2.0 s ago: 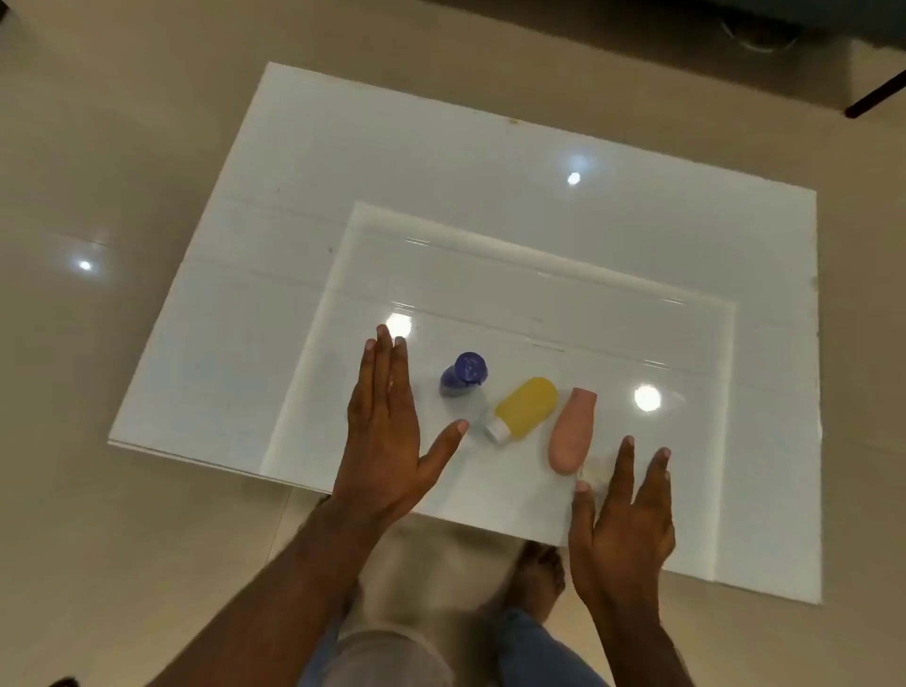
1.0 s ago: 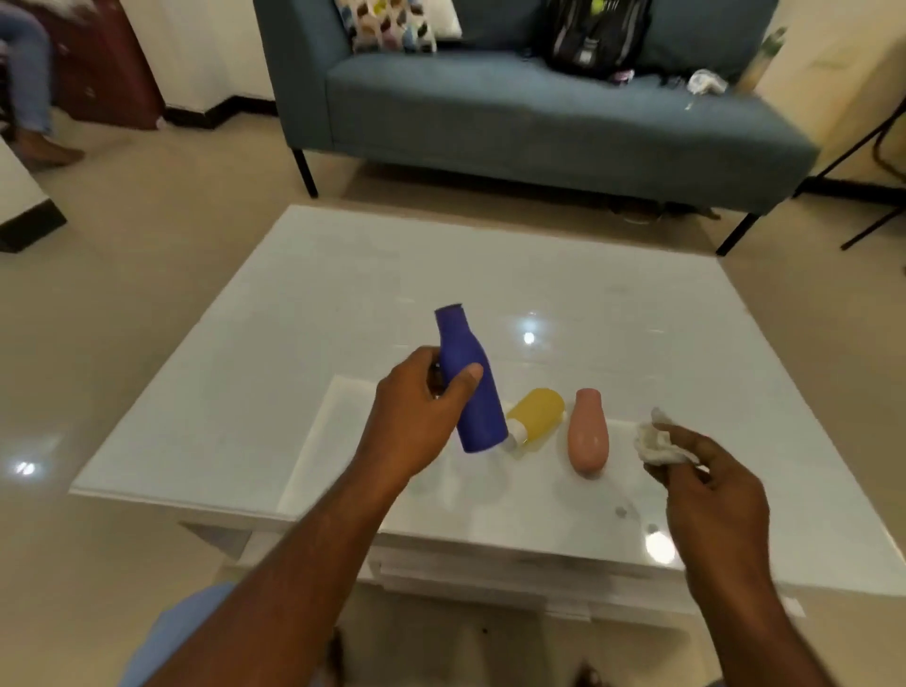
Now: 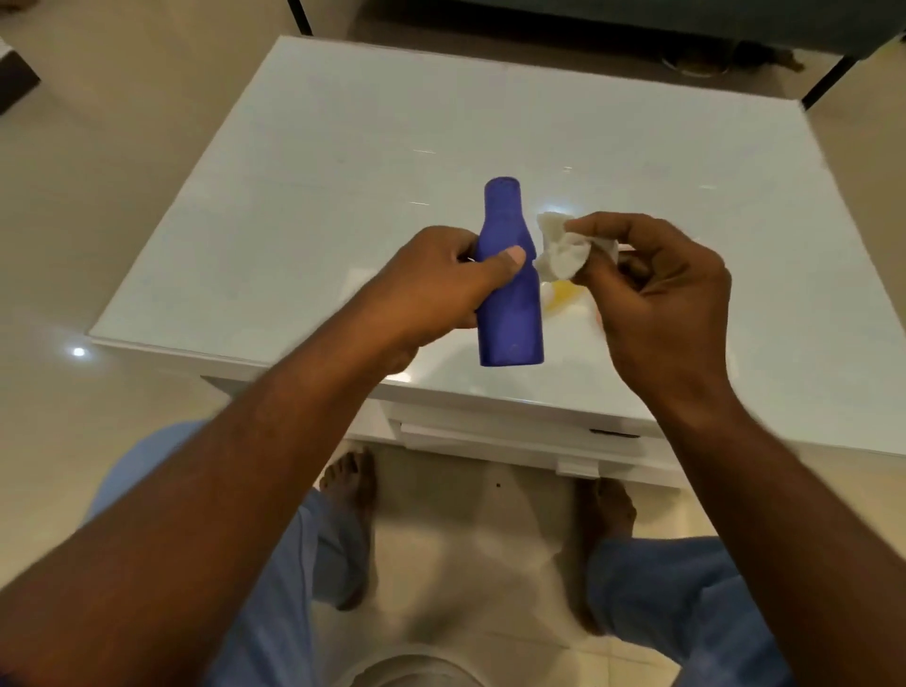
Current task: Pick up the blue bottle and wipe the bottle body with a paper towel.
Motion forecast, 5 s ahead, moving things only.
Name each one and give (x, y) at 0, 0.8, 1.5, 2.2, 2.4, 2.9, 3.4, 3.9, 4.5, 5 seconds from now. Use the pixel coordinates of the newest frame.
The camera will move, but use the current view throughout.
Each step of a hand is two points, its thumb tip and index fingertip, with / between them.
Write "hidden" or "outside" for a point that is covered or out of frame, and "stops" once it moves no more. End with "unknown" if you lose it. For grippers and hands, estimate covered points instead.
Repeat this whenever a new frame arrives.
blue bottle: (508, 280) (514, 280) (521, 268) (540, 288) (539, 288) (510, 268) (511, 283) (513, 285) (521, 280) (533, 280)
white paper towel: (566, 249) (546, 261) (543, 237) (594, 209) (558, 240) (550, 249) (504, 310) (529, 256) (539, 284) (558, 252)
left hand: (519, 249)/(512, 267) (520, 238)/(534, 258) (494, 191)/(539, 234) (528, 249)/(545, 263) (533, 247)/(550, 258) (496, 234)/(516, 242) (489, 260)/(512, 285) (497, 247)/(520, 263) (504, 243)/(533, 266) (518, 237)/(540, 261)
right hand: (594, 251)/(581, 229) (548, 277)/(538, 254) (547, 256)/(549, 238) (609, 229)/(616, 200) (580, 252)/(571, 228) (578, 260)/(566, 245) (526, 321)/(514, 312) (544, 284)/(538, 265) (561, 293)/(544, 276) (565, 268)/(550, 259)

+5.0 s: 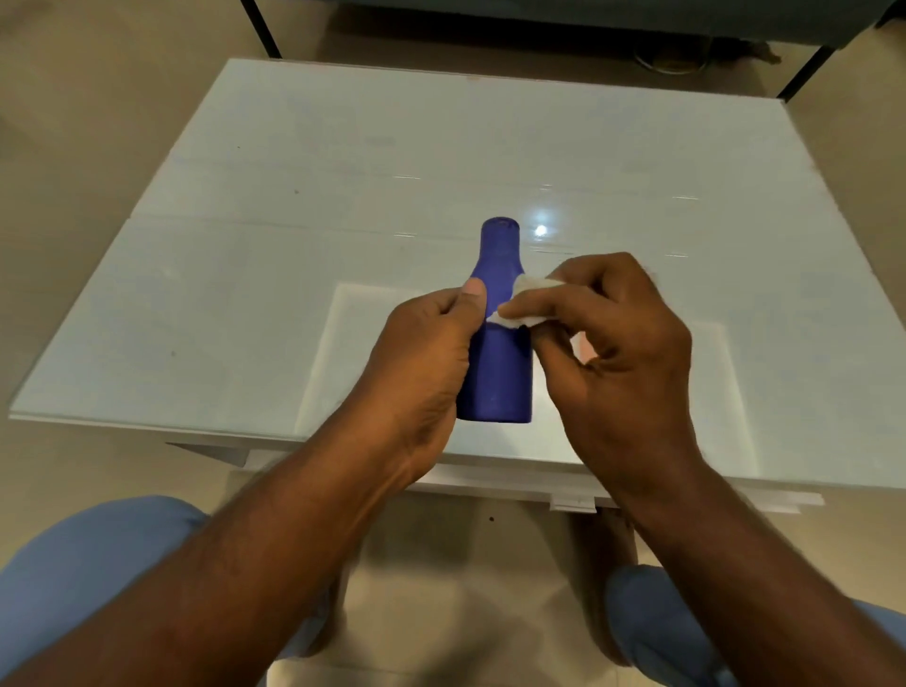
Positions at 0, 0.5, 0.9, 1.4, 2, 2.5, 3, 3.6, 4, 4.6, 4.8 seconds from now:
blue bottle: (498, 329) (488, 313) (500, 320) (490, 314) (482, 311) (495, 317) (496, 314) (473, 290) (463, 283) (512, 315) (481, 299)
white paper towel: (522, 299) (516, 305) (541, 291) (504, 321) (498, 372) (533, 273) (532, 267) (500, 377) (477, 352) (537, 306) (498, 351)
left hand: (477, 283)/(505, 306) (466, 271)/(495, 307) (476, 278)/(501, 299) (472, 272)/(501, 302) (457, 267)/(487, 295) (479, 266)/(506, 290) (477, 268)/(504, 290) (441, 245)/(475, 284) (433, 240)/(465, 262) (495, 271)/(517, 285) (461, 257)/(481, 269)
right hand: (532, 315)/(514, 307) (508, 316)/(502, 305) (543, 307)/(540, 280) (512, 327)/(497, 316) (516, 314)/(500, 354) (548, 287)/(542, 280) (536, 300)/(528, 283) (529, 314)/(511, 373) (485, 370)/(499, 365) (554, 316)/(547, 294) (502, 360)/(490, 359)

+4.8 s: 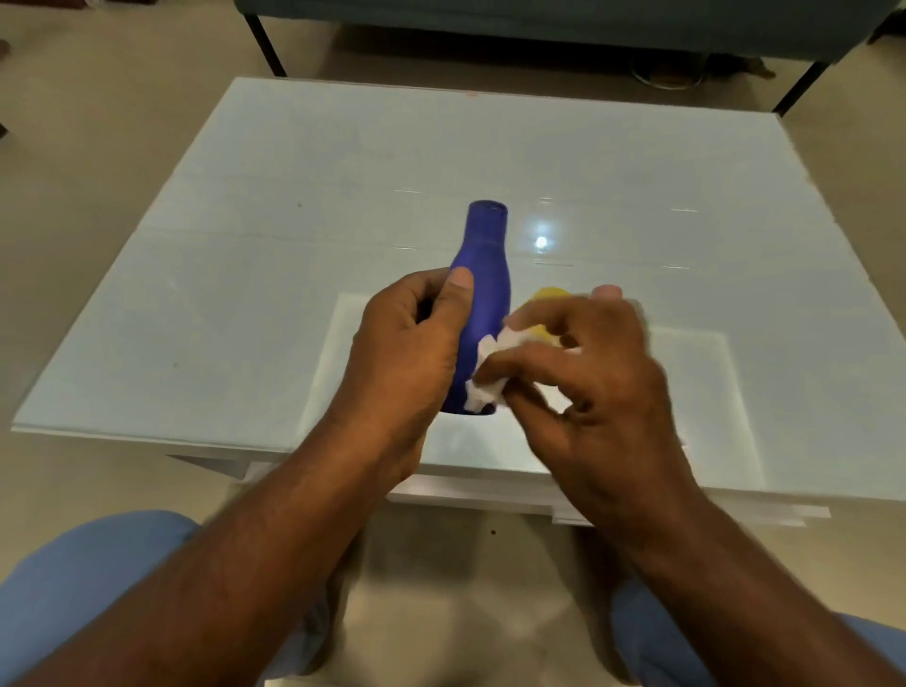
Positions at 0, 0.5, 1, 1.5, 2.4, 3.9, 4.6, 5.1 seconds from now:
blue bottle: (481, 312) (506, 335) (517, 348) (503, 376) (513, 367) (498, 345) (485, 333) (502, 357)
white paper towel: (498, 364) (549, 296) (568, 305) (558, 321) (562, 317) (555, 305) (521, 379) (568, 326)
left hand: (461, 270)/(481, 282) (488, 285)/(513, 305) (507, 292)/(528, 313) (504, 287)/(521, 338) (509, 296)/(536, 328) (473, 276)/(510, 305) (460, 265)/(508, 284) (486, 271)/(532, 313)
right hand: (502, 373)/(490, 372) (531, 332)/(542, 288) (552, 331)/(556, 309) (545, 325)/(550, 300) (546, 327)/(551, 302) (541, 312)/(546, 286) (551, 353)/(523, 359) (569, 321)/(559, 299)

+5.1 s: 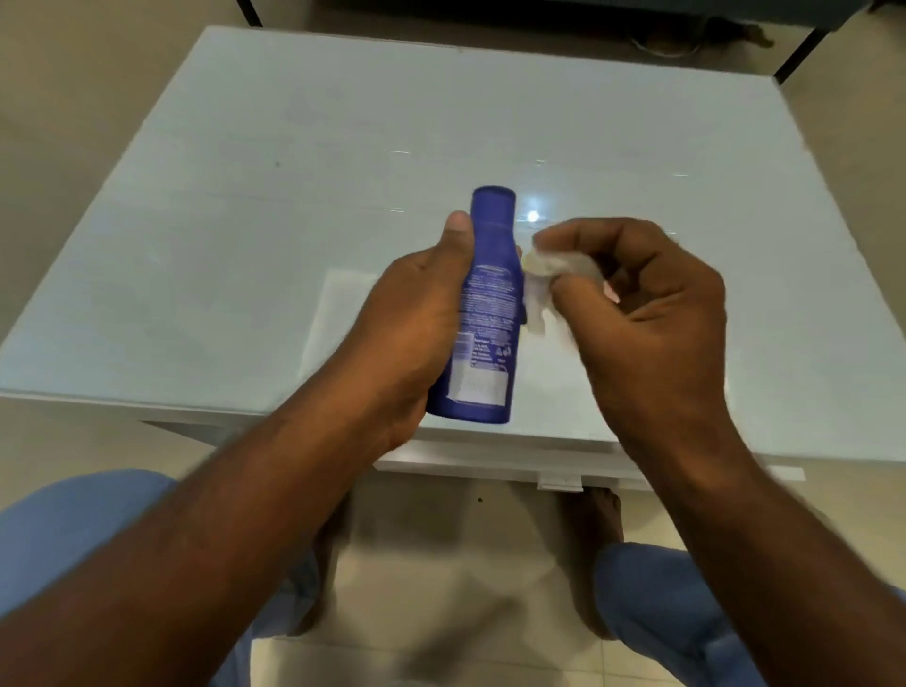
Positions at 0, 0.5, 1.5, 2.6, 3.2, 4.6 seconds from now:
blue bottle: (486, 312) (500, 336) (463, 303) (441, 290) (451, 303) (501, 327)
white paper towel: (553, 279) (564, 274) (508, 338) (496, 345) (479, 365) (550, 249)
left hand: (469, 220)/(517, 266) (504, 236)/(524, 291) (450, 209)/(481, 256) (411, 201)/(450, 237) (440, 208)/(458, 261) (493, 235)/(520, 278)
right hand: (555, 274)/(544, 250) (547, 268)/(549, 247) (504, 326)/(504, 327) (496, 339)/(490, 344) (484, 346)/(481, 353) (540, 271)/(544, 250)

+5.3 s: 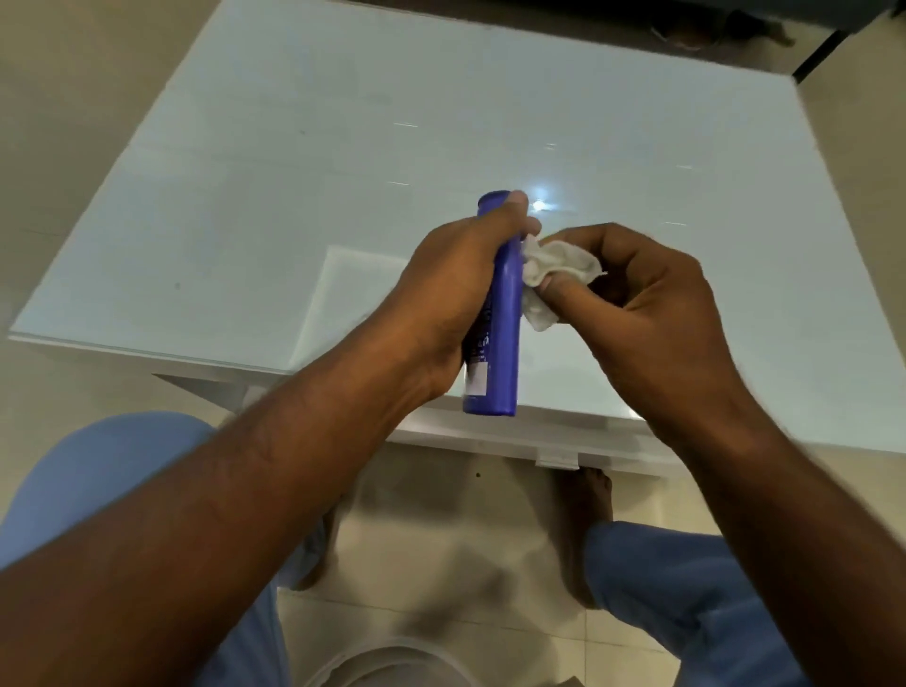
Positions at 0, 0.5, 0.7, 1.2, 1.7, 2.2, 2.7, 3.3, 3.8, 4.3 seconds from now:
blue bottle: (500, 309) (500, 293) (512, 303) (513, 302) (497, 301) (480, 289) (499, 304) (518, 312) (523, 283) (485, 244)
white paper towel: (553, 269) (522, 282) (554, 255) (565, 268) (537, 299) (515, 324) (548, 291) (594, 250) (599, 248) (539, 304)
left hand: (524, 209)/(543, 243) (489, 192)/(523, 220) (503, 206)/(541, 227) (501, 199)/(541, 212) (504, 198)/(532, 227) (487, 193)/(493, 206) (530, 211)/(504, 204) (572, 233)/(544, 212) (555, 201)/(565, 183) (446, 150)/(490, 150)
right hand: (544, 270)/(539, 251) (528, 291)/(512, 284) (558, 264)/(554, 248) (564, 271)/(552, 266) (535, 296)/(527, 299) (507, 315)/(502, 321) (550, 280)/(541, 281) (599, 249)/(586, 242) (580, 240)/(603, 218) (527, 295)/(530, 287)

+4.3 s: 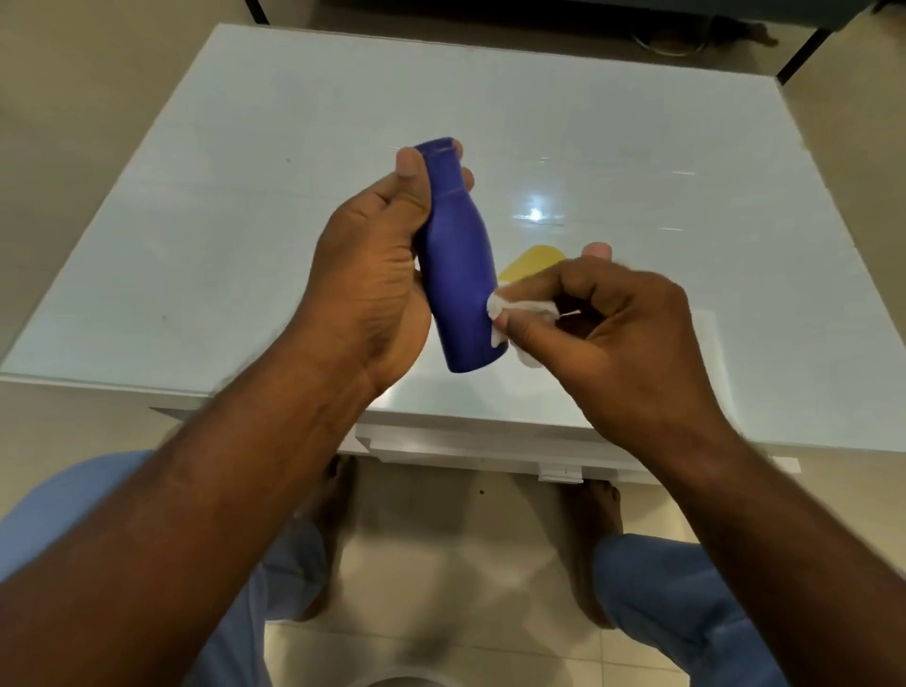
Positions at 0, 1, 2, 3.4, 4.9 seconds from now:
blue bottle: (457, 261) (448, 273) (447, 289) (412, 245) (454, 243)
white paper towel: (517, 319) (519, 339) (520, 311) (501, 322) (488, 322)
left hand: (410, 169)/(454, 167) (396, 185)/(448, 188) (386, 185)/(436, 202) (325, 188)/(359, 192) (432, 179)/(460, 196)
right hand: (503, 310)/(506, 302) (501, 336)/(509, 341) (504, 306)/(501, 307) (503, 301)/(503, 310) (482, 327)/(487, 313)

